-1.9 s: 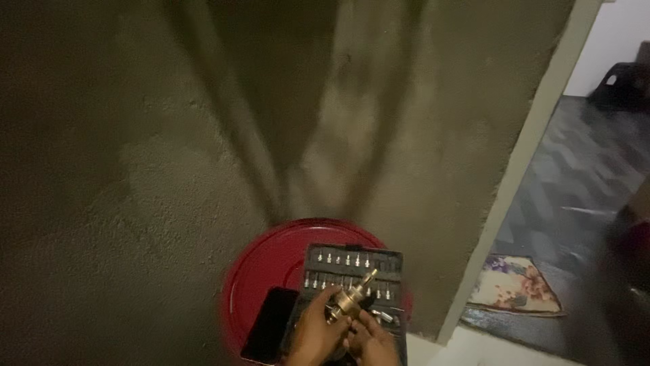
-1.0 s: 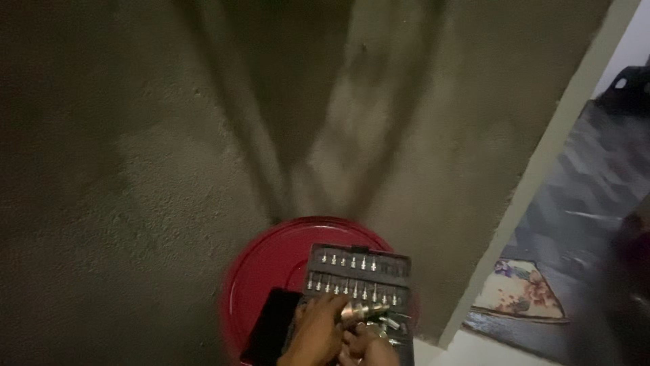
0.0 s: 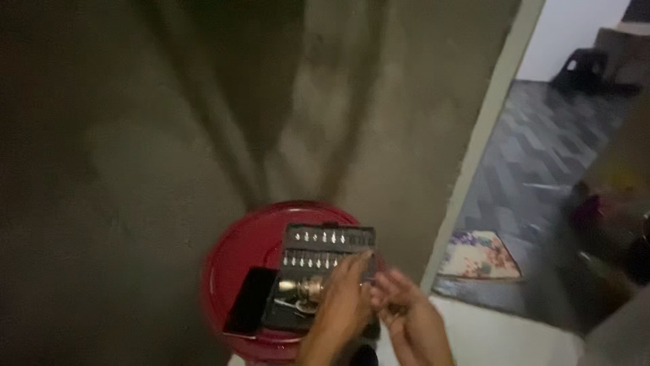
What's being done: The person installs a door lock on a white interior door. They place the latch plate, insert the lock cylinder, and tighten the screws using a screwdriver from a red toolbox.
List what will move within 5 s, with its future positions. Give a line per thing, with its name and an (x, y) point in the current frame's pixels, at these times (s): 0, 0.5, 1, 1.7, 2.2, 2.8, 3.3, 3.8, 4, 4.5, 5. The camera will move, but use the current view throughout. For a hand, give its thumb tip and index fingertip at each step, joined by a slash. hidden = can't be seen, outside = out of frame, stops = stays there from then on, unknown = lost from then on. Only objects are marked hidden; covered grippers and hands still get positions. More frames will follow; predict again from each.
brass door latch with faceplate: hidden hidden outside outside outside outside outside outside outside outside (620, 247)
white interior door: (628, 330) (628, 330) (628, 330) outside outside outside outside outside outside outside outside
left hand: (368, 284)/(368, 248) (512, 291)/(504, 245) outside outside outside outside outside outside outside (644, 234)/outside (594, 236)/(631, 245)
right hand: (396, 292)/(390, 272) (558, 301)/(544, 265) outside outside outside outside outside outside outside outside outside/(642, 233)

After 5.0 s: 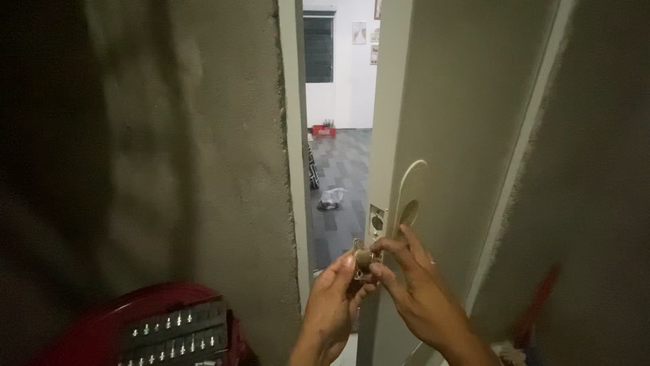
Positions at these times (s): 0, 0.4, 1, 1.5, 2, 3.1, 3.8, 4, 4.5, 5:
brass door latch with faceplate: (363, 260) (363, 260) (372, 245) (392, 243) (405, 243) (431, 236) (446, 245) (452, 247) (476, 251) (487, 252)
white interior door: (447, 168) (447, 168) (451, 164) (461, 164) (468, 161) (476, 152) (487, 153) (490, 154) (505, 158) (510, 161)
left hand: (347, 257)/(371, 256) (346, 260)/(367, 257) (373, 259)/(363, 245) (394, 255)/(383, 239) (407, 256)/(396, 241) (438, 249)/(424, 237) (431, 244)/(430, 236) (438, 246)/(438, 239) (465, 252)/(465, 231) (477, 260)/(476, 232)
right hand: (378, 267)/(377, 246) (384, 268)/(381, 250) (405, 263)/(414, 238) (419, 270)/(429, 242) (430, 270)/(446, 245) (445, 272)/(456, 243) (458, 257)/(467, 253) (470, 261)/(476, 257) (497, 259)/(499, 252) (505, 262)/(508, 255)

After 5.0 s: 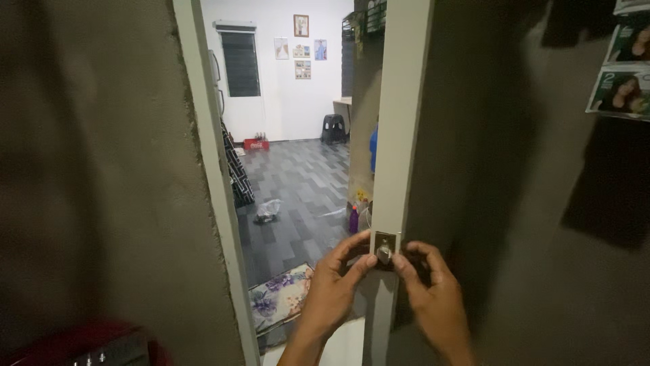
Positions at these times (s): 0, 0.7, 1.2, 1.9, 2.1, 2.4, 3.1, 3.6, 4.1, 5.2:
brass door latch with faceplate: (385, 250) (385, 253) (386, 250) (385, 250) (394, 253) (432, 264) (586, 297) outside outside outside
white interior door: (394, 168) (394, 166) (394, 165) (394, 167) (402, 168) (436, 168) (527, 168) (562, 175) (607, 183) (620, 194)
left hand: (375, 258)/(375, 233) (374, 262)/(374, 247) (372, 255)/(375, 248) (377, 260)/(373, 232) (386, 262)/(382, 233) (423, 272)/(417, 242) (586, 308)/(550, 268) outside/(641, 290) outside outside
right hand: (399, 257)/(404, 250) (397, 266)/(404, 247) (397, 261)/(404, 245) (401, 258)/(406, 248) (410, 258)/(413, 251) (452, 269)/(450, 259) (629, 306)/(616, 297) outside outside outside

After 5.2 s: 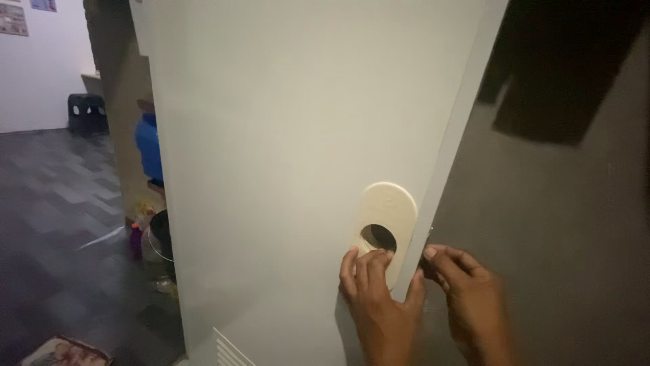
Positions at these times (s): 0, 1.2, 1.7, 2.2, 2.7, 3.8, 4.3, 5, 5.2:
brass door latch with faceplate: (427, 254) (251, 288) (137, 310) (83, 324) outside outside stops
white interior door: (305, 178) (161, 174) (32, 183) outside outside outside hidden hidden hidden
left hand: (417, 279)/(389, 255) (255, 307)/(227, 276) (153, 326)/(131, 289) (99, 338)/(96, 299) outside unknown
right hand: (432, 250)/(427, 254) (276, 287)/(276, 259) (187, 299)/(201, 265) (152, 313)/(171, 277) (73, 334)/(104, 288) (28, 319)/(66, 282) outside outside outside

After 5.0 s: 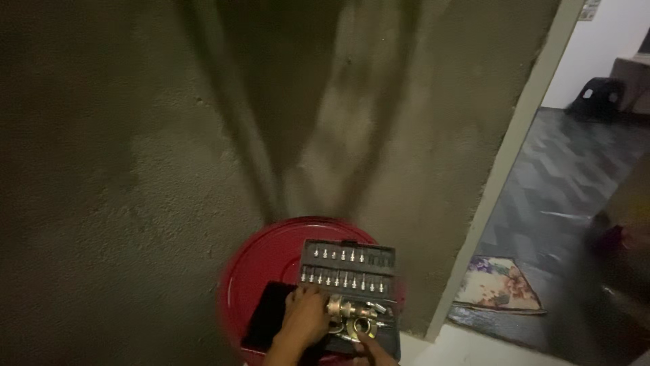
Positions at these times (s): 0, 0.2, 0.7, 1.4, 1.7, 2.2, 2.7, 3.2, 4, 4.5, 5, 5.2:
brass doorknob lock assembly: (336, 306) (334, 306) (365, 270) (536, 277) (583, 286) (598, 286) (609, 284) (605, 281) (646, 245) outside outside outside
left hand: (323, 319)/(328, 298) (320, 320)/(324, 302) (344, 284)/(357, 257) (524, 289)/(527, 261) (569, 304)/(537, 241) (599, 282)/(525, 249) (591, 281)/(545, 246) (570, 264)/(551, 236) (605, 231)/(585, 209) (621, 234)/(600, 213) outside outside
right hand: (356, 355)/(357, 333) (363, 349)/(362, 331) (408, 327)/(413, 309) (541, 289)/(534, 281) (595, 299)/(579, 287) (618, 306)/(602, 290) outside/(625, 295) outside/(619, 294) outside outside outside outside

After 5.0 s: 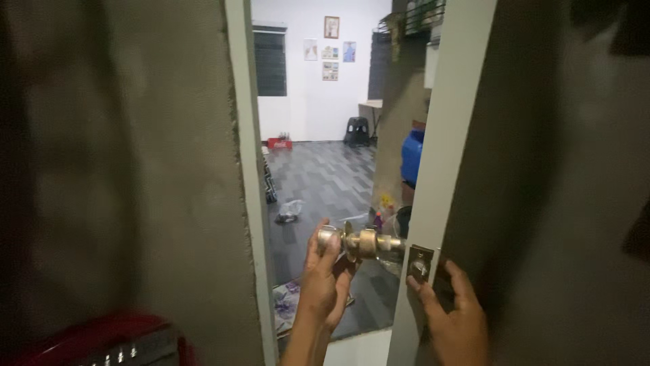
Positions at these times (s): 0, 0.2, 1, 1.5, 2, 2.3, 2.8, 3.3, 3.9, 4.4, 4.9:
brass doorknob lock assembly: (365, 243) (386, 243) (431, 255) (450, 258) (503, 270) (549, 277) outside outside outside outside outside
brass door latch with faceplate: (419, 264) (435, 267) (486, 281) (514, 285) (585, 297) (649, 309) outside outside outside outside outside
white interior door: (440, 168) (454, 167) (485, 174) (501, 174) (537, 177) (564, 184) (616, 199) (640, 203) outside (641, 207) (641, 205)
left hand: (333, 238)/(328, 220) (354, 238)/(347, 218) (405, 261)/(390, 225) (422, 265)/(414, 233) (487, 281)/(461, 245) (535, 290)/(501, 250) outside/(608, 266) outside outside outside outside
right hand: (425, 286)/(447, 266) (439, 286)/(459, 267) (476, 294)/(509, 271) (502, 298)/(526, 268) (568, 310)/(594, 291) (627, 323)/(638, 296) outside outside outside outside outside

